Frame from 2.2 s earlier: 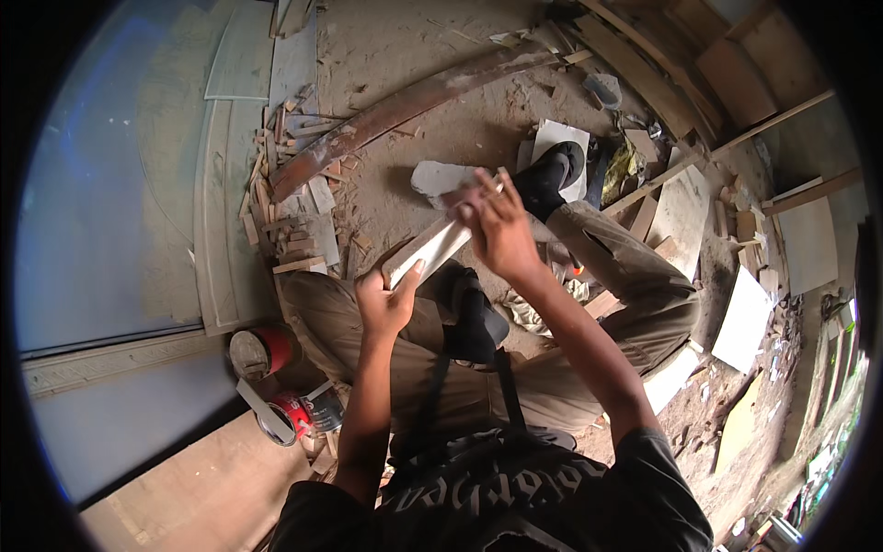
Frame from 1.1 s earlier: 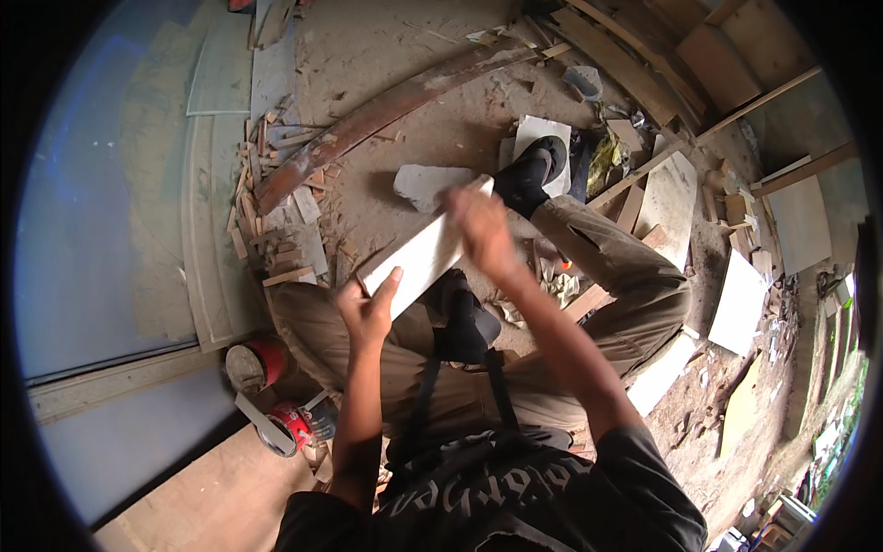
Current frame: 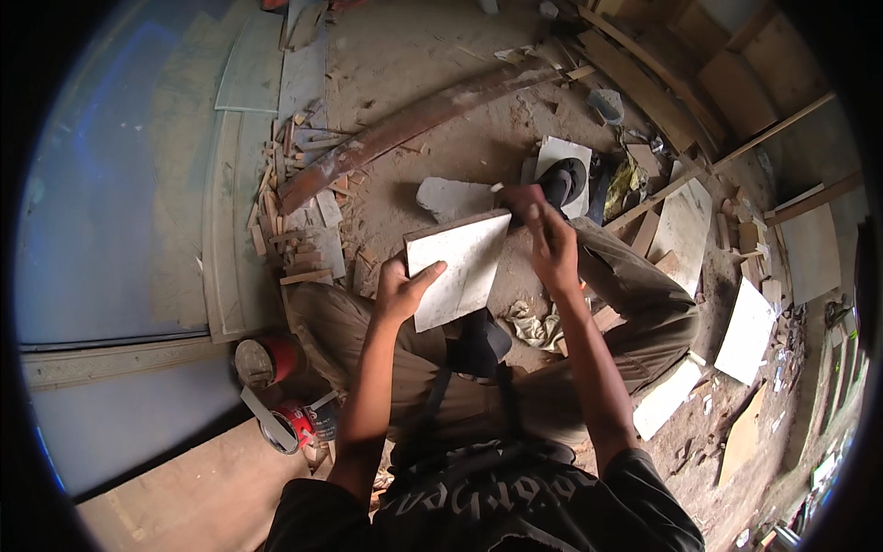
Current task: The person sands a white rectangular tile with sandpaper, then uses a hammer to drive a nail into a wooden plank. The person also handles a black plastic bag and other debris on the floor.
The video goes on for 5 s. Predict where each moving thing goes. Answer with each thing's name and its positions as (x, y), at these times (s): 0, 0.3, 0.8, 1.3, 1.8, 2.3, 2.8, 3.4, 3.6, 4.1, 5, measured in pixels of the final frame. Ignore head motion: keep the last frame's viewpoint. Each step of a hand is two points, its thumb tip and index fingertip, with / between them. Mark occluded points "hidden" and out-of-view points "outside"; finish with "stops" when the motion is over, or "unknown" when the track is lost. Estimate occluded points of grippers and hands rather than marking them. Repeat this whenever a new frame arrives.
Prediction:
white rectangular tile: (457, 268) (491, 247) (466, 275) (461, 255) (418, 258) (433, 260) (475, 240) (450, 256) (436, 261) (422, 227) (462, 302)
piece of sandpaper: (520, 201) (448, 232) (495, 204) (515, 221) (501, 243) (503, 265) (411, 255) (490, 219) (434, 235) (519, 214) (485, 240)
left hand: (442, 265)/(441, 252) (459, 268)/(455, 253) (451, 282)/(444, 268) (426, 274)/(423, 254) (353, 241)/(372, 224) (389, 239)/(350, 205) (436, 271)/(428, 261) (410, 276)/(402, 270) (399, 278)/(392, 264) (356, 254)/(356, 242) (460, 280)/(457, 267)
right hand: (525, 214)/(520, 195) (443, 284)/(423, 254) (502, 234)/(495, 212) (526, 246)/(508, 217) (513, 252)/(504, 240) (497, 288)/(492, 257) (423, 303)/(404, 267) (506, 242)/(493, 219) (457, 262)/(447, 230) (524, 212)/(504, 204) (483, 265)/(482, 239)

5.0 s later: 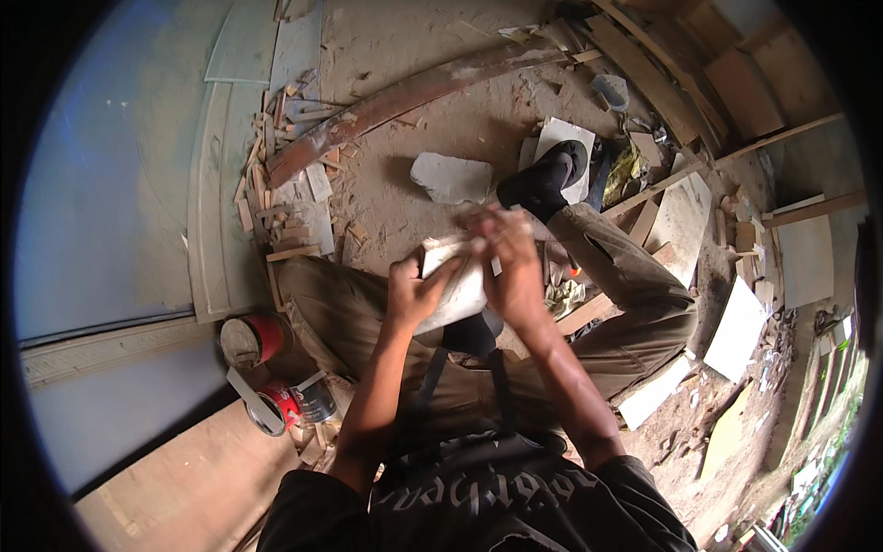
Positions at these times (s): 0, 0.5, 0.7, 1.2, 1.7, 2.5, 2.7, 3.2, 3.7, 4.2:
white rectangular tile: (455, 286) (468, 253) (454, 264) (435, 264) (446, 268) (461, 272) (417, 267) (431, 262) (469, 230) (477, 261)
piece of sandpaper: (483, 221) (439, 252) (487, 223) (434, 229) (477, 225) (542, 251) (543, 230) (475, 236) (443, 241) (520, 226)
left hand: (454, 262)/(452, 248) (446, 270)/(438, 256) (452, 260)/(445, 249) (425, 256)/(422, 246) (431, 270)/(429, 259) (440, 285)/(435, 278) (393, 265)/(391, 257) (420, 265)/(417, 249) (455, 279)/(454, 270) (461, 283)/(457, 276)
right hand: (480, 248)/(480, 220) (455, 283)/(446, 267) (494, 258)/(489, 233) (445, 270)/(429, 237) (481, 251)/(476, 220) (544, 259)/(537, 249) (546, 229)/(541, 229) (465, 244)/(465, 232) (462, 283)/(442, 257) (532, 245)/(516, 228)

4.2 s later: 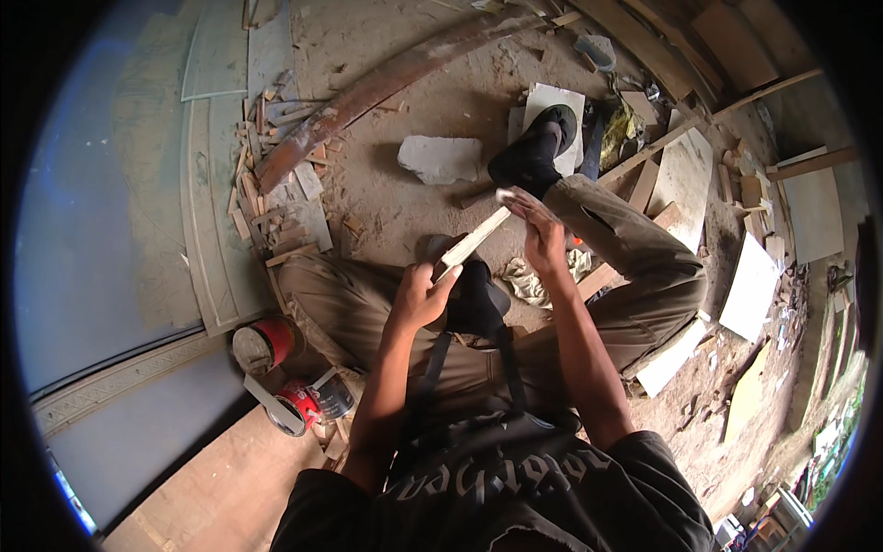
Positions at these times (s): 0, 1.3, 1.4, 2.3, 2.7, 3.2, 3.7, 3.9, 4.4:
white rectangular tile: (470, 243) (460, 240) (438, 263) (434, 240) (408, 190) (440, 209) (403, 192) (375, 187) (398, 192)
piece of sandpaper: (512, 201) (400, 220) (445, 186) (533, 220) (534, 219) (414, 243) (487, 259) (546, 228) (510, 235)
left hand: (456, 268)/(452, 260) (404, 245)/(397, 216) (421, 259)/(404, 228) (362, 223)/(372, 207) (331, 203)/(352, 182) (348, 229)/(379, 204) (308, 221)/(334, 190) (273, 228)/(296, 188) (286, 227)/(314, 186)
right hand: (527, 220)/(507, 204) (414, 263)/(402, 218) (449, 229)/(443, 189) (545, 221)/(534, 218) (543, 225)/(535, 211) (438, 272)/(408, 245) (508, 279)/(481, 260) (559, 249)/(546, 233) (510, 227)/(497, 211)

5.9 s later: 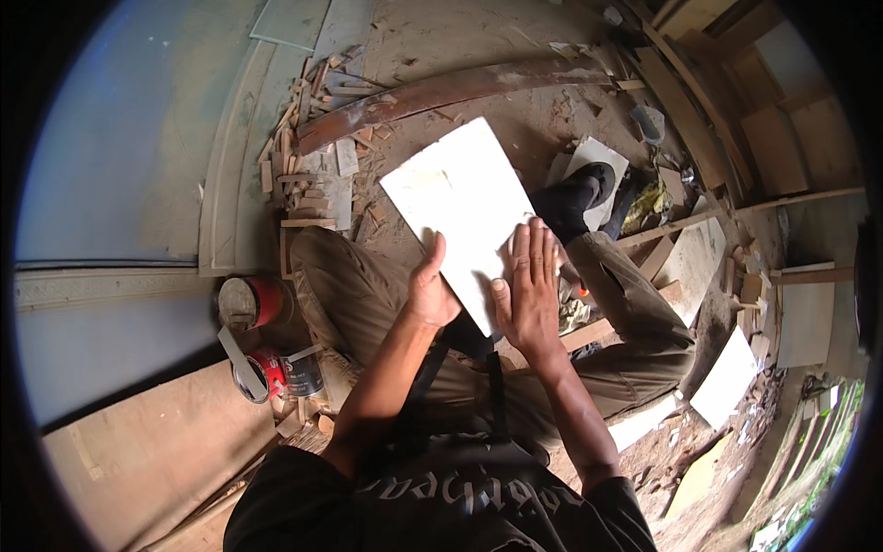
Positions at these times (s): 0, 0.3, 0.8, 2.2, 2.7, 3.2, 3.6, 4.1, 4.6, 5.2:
white rectangular tile: (465, 218) (481, 216) (489, 228) (481, 256) (482, 254) (365, 209) (422, 237) (438, 256) (450, 270) (454, 287)
piece of sandpaper: (531, 246) (495, 242) (499, 214) (495, 224) (487, 206) (565, 257) (448, 275) (439, 290) (481, 230) (469, 253)
left hand: (435, 234)/(477, 219) (425, 236)/(472, 218) (441, 242)/(479, 218) (426, 236)/(459, 224) (438, 248)/(463, 229) (356, 199)/(390, 188) (374, 222)/(430, 192) (370, 239)/(439, 217) (394, 251)/(446, 232) (404, 260)/(454, 242)
right hand: (477, 293)/(514, 236) (453, 297)/(477, 236) (475, 255)/(485, 202) (468, 251)/(472, 212) (470, 234)/(474, 194) (581, 261)/(566, 240) (452, 308)/(445, 271) (426, 320)/(415, 284) (460, 262)/(461, 227) (454, 283)/(451, 245)

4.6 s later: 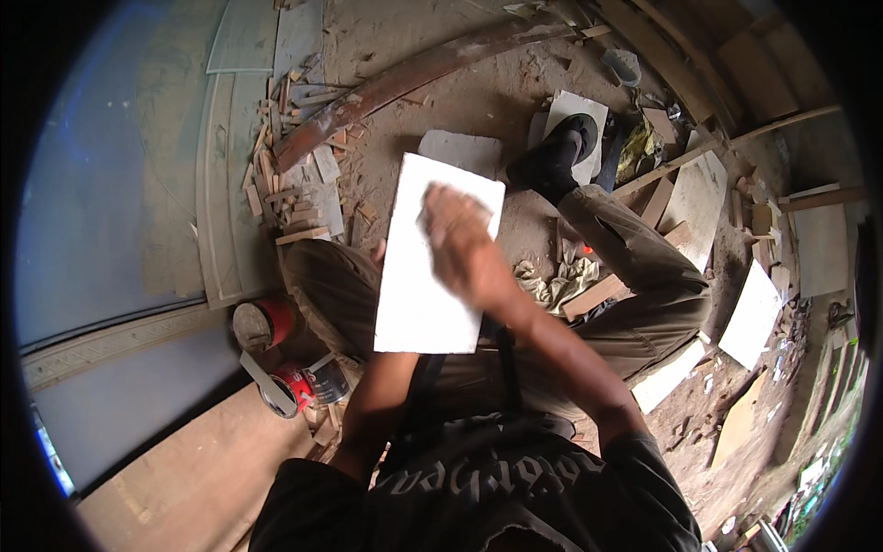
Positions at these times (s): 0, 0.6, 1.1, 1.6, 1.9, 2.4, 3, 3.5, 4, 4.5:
white rectangular tile: (435, 255) (443, 271) (447, 262) (422, 248) (429, 262) (443, 265) (442, 249) (447, 252) (449, 232) (466, 246)
piece of sandpaper: (453, 210) (449, 234) (416, 272) (428, 311) (485, 204) (477, 218) (419, 318) (427, 298) (428, 296) (478, 233)
left hand: (376, 248)/(424, 218) (388, 255)/(434, 226) (392, 249)/(438, 222) (376, 239)/(421, 212) (378, 246)/(421, 219) (395, 249)/(439, 225) (388, 246)/(432, 225) (392, 244)/(437, 225) (395, 229)/(440, 212) (433, 219)/(477, 201)
right hand: (439, 246)/(432, 211) (441, 267)/(430, 230) (427, 286)/(405, 270) (440, 323)/(417, 295) (463, 245)/(460, 209) (459, 261)/(457, 224) (418, 341)/(407, 304) (422, 322)/(413, 281) (425, 319)/(418, 278) (471, 255)/(466, 223)

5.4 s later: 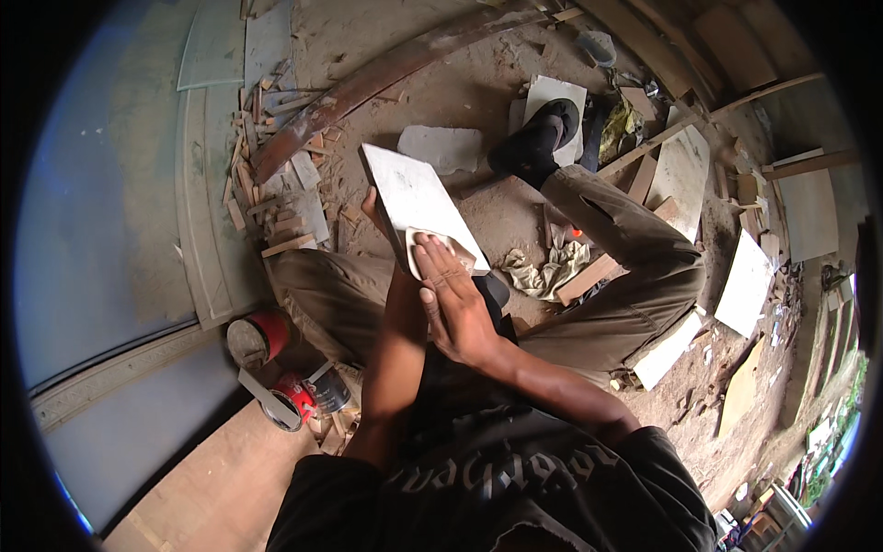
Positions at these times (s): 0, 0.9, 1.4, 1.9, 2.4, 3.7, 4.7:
white rectangular tile: (422, 210) (396, 206) (370, 206) (391, 206) (412, 209) (407, 207) (403, 208)
piece of sandpaper: (436, 254) (452, 237) (491, 212) (434, 251) (428, 263) stops
left hand: (382, 202)/(391, 176) (339, 197)/(371, 163) (309, 200)/(333, 157) (350, 188)/(378, 163) (372, 192)/(406, 169) (356, 186)/(392, 163) (354, 196)/(391, 169)
right hand: (433, 287)/(431, 244) (441, 279)/(438, 237) (496, 241)/(490, 217) (438, 282)/(430, 252) (440, 278)/(433, 262) (418, 293)/(424, 253) (422, 289)/(420, 257)

